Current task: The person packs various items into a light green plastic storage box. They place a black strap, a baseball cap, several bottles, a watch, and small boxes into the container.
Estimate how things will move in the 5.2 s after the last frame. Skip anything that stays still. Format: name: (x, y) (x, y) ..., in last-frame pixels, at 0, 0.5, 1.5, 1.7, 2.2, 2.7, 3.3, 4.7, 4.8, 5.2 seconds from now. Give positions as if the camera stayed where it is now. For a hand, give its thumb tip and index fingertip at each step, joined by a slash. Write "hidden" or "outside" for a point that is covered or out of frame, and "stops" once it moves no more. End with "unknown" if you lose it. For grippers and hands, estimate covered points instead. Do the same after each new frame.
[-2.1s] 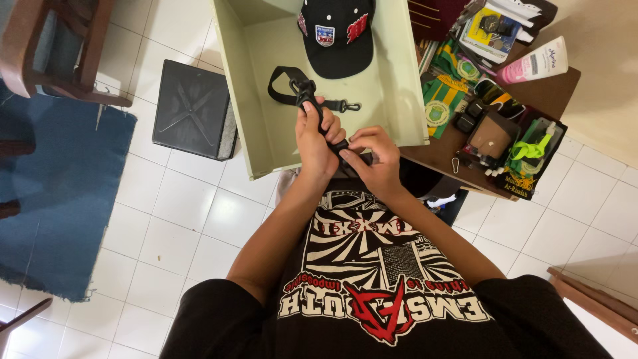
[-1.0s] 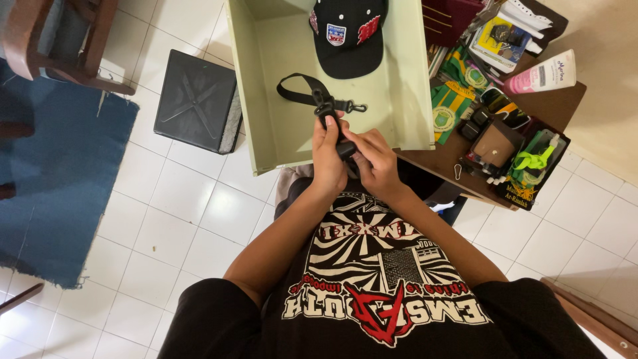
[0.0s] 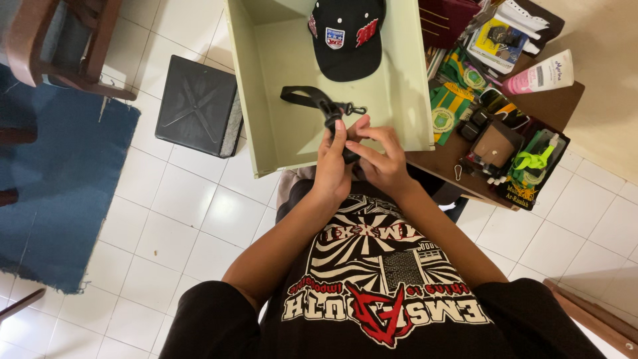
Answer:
black strap with clip: (332, 120) (342, 138) (353, 126) (355, 130) (362, 157) (347, 151) (346, 145) (347, 130) (349, 130) (355, 131)
left hand: (337, 122)/(351, 118) (339, 135)/(347, 124) (360, 138)/(357, 120) (362, 139)/(359, 125) (359, 168)/(355, 149) (360, 162)/(346, 141) (350, 153)/(355, 149) (327, 119)/(340, 102) (328, 121)/(342, 102) (348, 136)/(348, 103)
right hand: (363, 149)/(348, 140) (350, 149)/(347, 135) (358, 138)/(359, 112) (361, 139)/(359, 117) (363, 163)/(355, 138) (365, 153)/(355, 133) (355, 146)/(355, 136) (350, 147)/(360, 131) (352, 147)/(364, 134) (359, 149)/(369, 135)

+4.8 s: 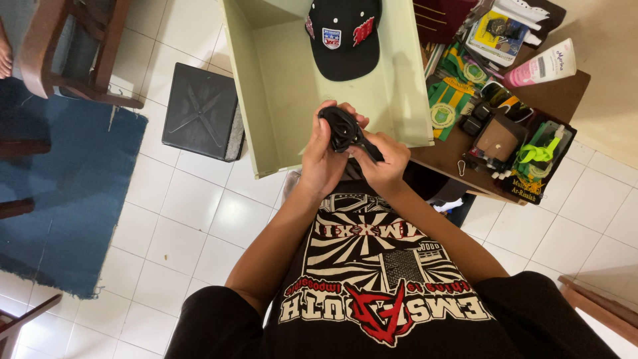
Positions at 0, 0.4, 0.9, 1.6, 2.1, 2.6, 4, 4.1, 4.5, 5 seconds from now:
black strap with clip: (343, 130) (350, 130) (355, 133) (340, 145) (326, 138) (342, 133) (344, 169) (345, 168) (333, 143) (335, 141)
left hand: (321, 121)/(336, 102) (341, 135)/(341, 102) (361, 145)/(341, 125) (349, 138)/(351, 137) (314, 113)/(323, 113) (337, 115)/(344, 106) (356, 189)/(359, 170) (355, 189)/(360, 169) (349, 151)/(347, 135) (338, 117)/(343, 123)
right hand: (348, 146)/(358, 133) (355, 148)/(364, 134) (359, 147)/(362, 134) (356, 152)/(358, 133) (342, 157)/(339, 140) (354, 151)/(356, 131) (362, 171)/(361, 162) (361, 171)/(361, 163) (356, 148)/(352, 135) (348, 147)/(346, 126)

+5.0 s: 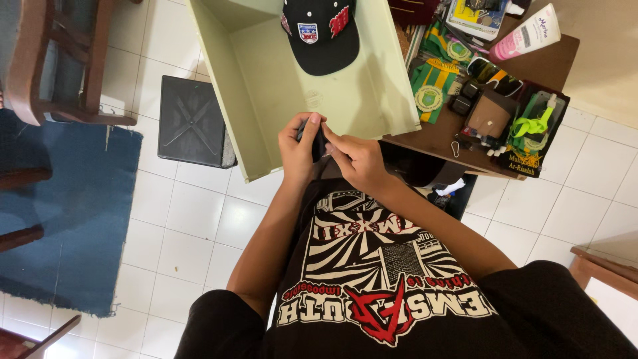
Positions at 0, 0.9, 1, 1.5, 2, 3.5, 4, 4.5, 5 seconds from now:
black strap with clip: (316, 141) (322, 133) (325, 134) (323, 129) (323, 118) (316, 115) (336, 115) (324, 125) (325, 147)
left hand: (316, 115)/(323, 120) (302, 117)/(318, 118) (307, 113)/(321, 120) (333, 129)/(327, 124) (321, 114)/(321, 111) (298, 112)/(303, 103) (321, 123)/(329, 120) (314, 117)/(315, 113) (318, 136)/(320, 133)
right hand: (329, 145)/(324, 124) (328, 145)/(326, 120) (331, 144)/(329, 119) (340, 134)/(336, 116) (338, 132)/(343, 110) (330, 138)/(333, 106) (345, 129)/(354, 99) (346, 133)/(337, 111) (373, 110)/(369, 107)

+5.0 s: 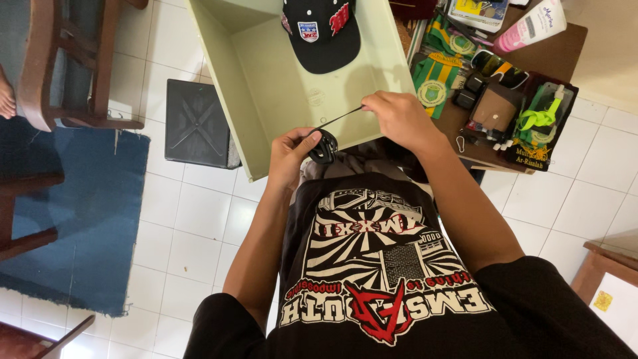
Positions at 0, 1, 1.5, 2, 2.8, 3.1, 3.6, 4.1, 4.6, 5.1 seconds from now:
black strap with clip: (323, 147) (337, 106) (344, 114) (333, 123) (329, 126) (331, 126) (335, 137) (337, 161) (336, 171) (338, 168)
left hand: (317, 136)/(318, 133) (317, 113)/(323, 110) (335, 125)/(333, 123) (346, 133)/(327, 92) (342, 133)/(327, 107) (340, 132)/(330, 105) (337, 140)/(338, 113) (342, 167)/(349, 138) (342, 180)/(354, 148) (349, 178)/(356, 147)
right hand: (371, 108)/(366, 106) (355, 121)/(351, 95) (357, 126)/(361, 100) (350, 134)/(349, 112) (357, 133)/(354, 125) (355, 135)/(350, 128) (360, 146)/(348, 145) (357, 174)/(356, 166) (359, 191)/(356, 169) (365, 187)/(362, 167)

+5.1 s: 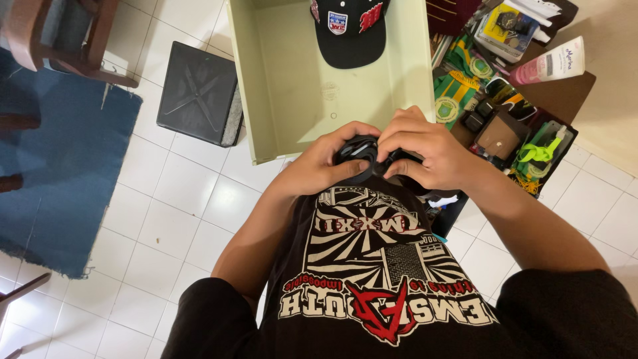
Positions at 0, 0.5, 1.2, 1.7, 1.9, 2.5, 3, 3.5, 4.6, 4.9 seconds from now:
left hand: (366, 169)/(379, 140) (368, 163)/(382, 137) (367, 155)/(379, 130) (365, 144)/(380, 124) (364, 144)/(383, 125) (364, 152)/(383, 129) (363, 154)/(378, 132) (362, 152)/(381, 134) (363, 161)/(388, 144) (363, 201)/(387, 150)
right hand: (383, 180)/(384, 160) (382, 175)/(383, 163) (382, 155)/(381, 148) (380, 135)/(385, 127) (373, 138)/(384, 137) (369, 147)/(374, 144) (367, 161)/(360, 147) (373, 168)/(364, 148) (378, 165)/(376, 154) (377, 169)/(377, 159)

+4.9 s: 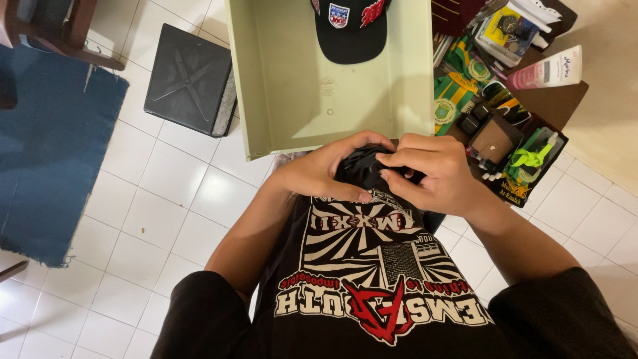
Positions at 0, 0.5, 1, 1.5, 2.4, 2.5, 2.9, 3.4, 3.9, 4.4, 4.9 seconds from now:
black strap with clip: (366, 168) (352, 141) (351, 122) (373, 106) (396, 125) (392, 129) (381, 97) (380, 23) (373, 135) (469, 68) (383, 133)
black baseball cap with patches: (350, 21) (350, 21) (350, 21) (350, 21) (367, 25) (368, 27) (353, 25) (299, 77) (329, 74) (347, 82) (353, 87)
left hand: (368, 202)/(394, 151) (353, 164)/(369, 118) (367, 131)/(354, 95) (375, 119)/(366, 84) (370, 45)/outside (364, 47)/outside (351, 50)/outside (329, 68)/(307, 25) (365, 76)/(360, 40) (371, 85)/(371, 51) (382, 100)/(386, 69)
right hand: (384, 171)/(385, 161) (376, 172)/(367, 160) (369, 137)/(373, 117) (367, 129)/(392, 101) (388, 138)/(407, 117) (384, 141)/(400, 123) (373, 105)/(392, 92) (372, 40)/(390, 12) (387, 160)/(368, 110) (467, 92)/(463, 61) (393, 155)/(385, 113)

